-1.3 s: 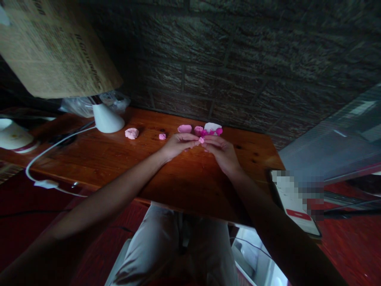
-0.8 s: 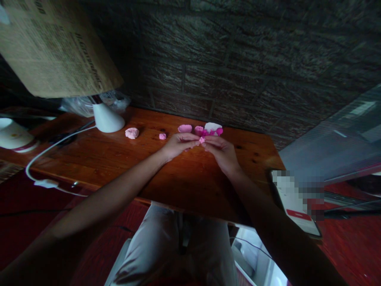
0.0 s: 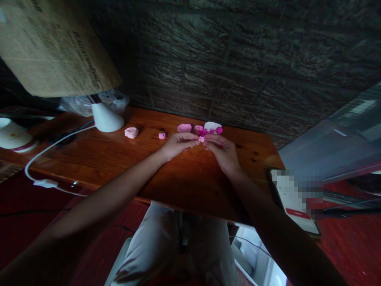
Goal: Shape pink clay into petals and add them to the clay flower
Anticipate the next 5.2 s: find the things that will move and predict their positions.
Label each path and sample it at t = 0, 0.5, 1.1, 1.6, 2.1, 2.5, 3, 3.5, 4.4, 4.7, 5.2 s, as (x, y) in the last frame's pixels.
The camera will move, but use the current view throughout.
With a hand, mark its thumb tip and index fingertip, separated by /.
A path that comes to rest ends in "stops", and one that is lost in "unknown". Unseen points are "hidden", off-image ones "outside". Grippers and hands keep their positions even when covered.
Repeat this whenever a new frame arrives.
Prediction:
thin pink clay petal piece: (201, 139) (201, 139) (201, 140) (201, 141) (200, 140) (200, 140) (201, 140) (200, 139) (201, 139) (201, 142) (199, 148)
left hand: (201, 144)/(201, 141) (201, 144)/(201, 141) (202, 145)/(201, 142) (201, 143)/(201, 143) (201, 141)/(201, 142) (201, 142)/(202, 142) (201, 142)/(201, 142) (201, 141)/(200, 140) (201, 143)/(200, 140) (202, 146)/(201, 142) (171, 138)/(170, 131)
right hand: (203, 143)/(203, 138) (202, 142)/(203, 138) (201, 142)/(202, 138) (202, 142)/(200, 138) (202, 141)/(202, 137) (201, 142)/(202, 138) (201, 141)/(201, 138) (201, 142)/(201, 138) (200, 143)/(199, 140) (200, 146)/(198, 142) (199, 148)/(198, 147)

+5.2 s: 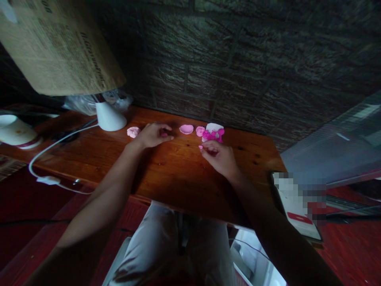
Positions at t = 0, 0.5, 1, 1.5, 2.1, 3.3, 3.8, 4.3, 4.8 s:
small pink clay lump: (164, 134) (183, 133) (197, 142) (198, 142) (198, 143) (199, 145) (200, 145) (187, 134) (168, 128)
left hand: (173, 137)/(172, 131) (184, 136)/(185, 132) (199, 147)/(201, 141) (200, 148)/(202, 144) (200, 148)/(203, 144) (202, 147)/(203, 144) (202, 152)/(202, 147) (189, 131)/(191, 129) (168, 132)/(171, 131)
right hand: (201, 148)/(200, 147) (199, 156)/(198, 153) (201, 147)/(198, 143) (200, 148)/(198, 144) (200, 148)/(198, 144) (201, 147)/(199, 144) (199, 149)/(198, 148) (215, 138)/(216, 136) (209, 144)/(208, 140)

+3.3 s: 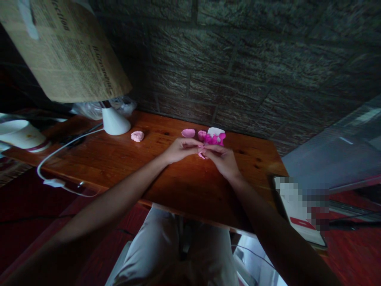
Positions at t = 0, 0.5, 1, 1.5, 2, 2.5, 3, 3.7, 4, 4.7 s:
small pink clay lump: (201, 149) (202, 149) (190, 138) (171, 132) (170, 136) hidden hidden hidden hidden hidden
left hand: (204, 151)/(205, 148) (204, 156)/(204, 151) (191, 135)/(193, 133) (171, 136)/(174, 135) (174, 139)/(175, 136) (181, 136)/(182, 135) (189, 140)/(191, 140) stops
right hand: (203, 151)/(201, 148) (202, 153)/(201, 152) (217, 142)/(217, 140) (211, 149)/(210, 144) (210, 147)/(209, 145) (208, 149)/(207, 148) (210, 147)/(207, 143) (207, 149)/(205, 149) (208, 150)/(208, 146) (205, 151)/(207, 150)

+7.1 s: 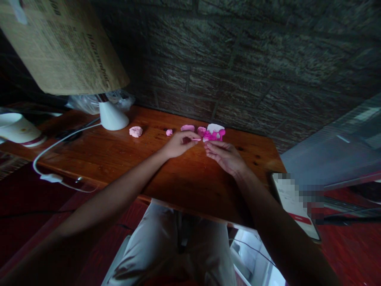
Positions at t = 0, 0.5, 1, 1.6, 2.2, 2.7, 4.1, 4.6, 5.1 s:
thin pink clay petal piece: (196, 140) (198, 141) (196, 143) (199, 143) (204, 142) (204, 143) (203, 139) stops
left hand: (199, 142)/(201, 141) (199, 141)/(204, 132) (198, 138)/(200, 137) (200, 140)/(198, 139) (202, 145)/(201, 141) (203, 146)/(204, 144) (202, 144)/(201, 142) stops

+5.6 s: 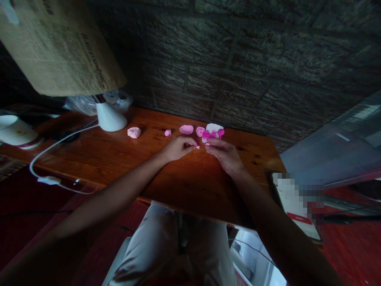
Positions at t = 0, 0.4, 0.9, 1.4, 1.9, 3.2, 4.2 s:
left hand: (196, 146)/(197, 148) (199, 146)/(200, 146) (202, 147)/(203, 146) (202, 147)/(203, 145) (203, 149)/(203, 145) (203, 145)/(203, 144) (198, 141)/(198, 133)

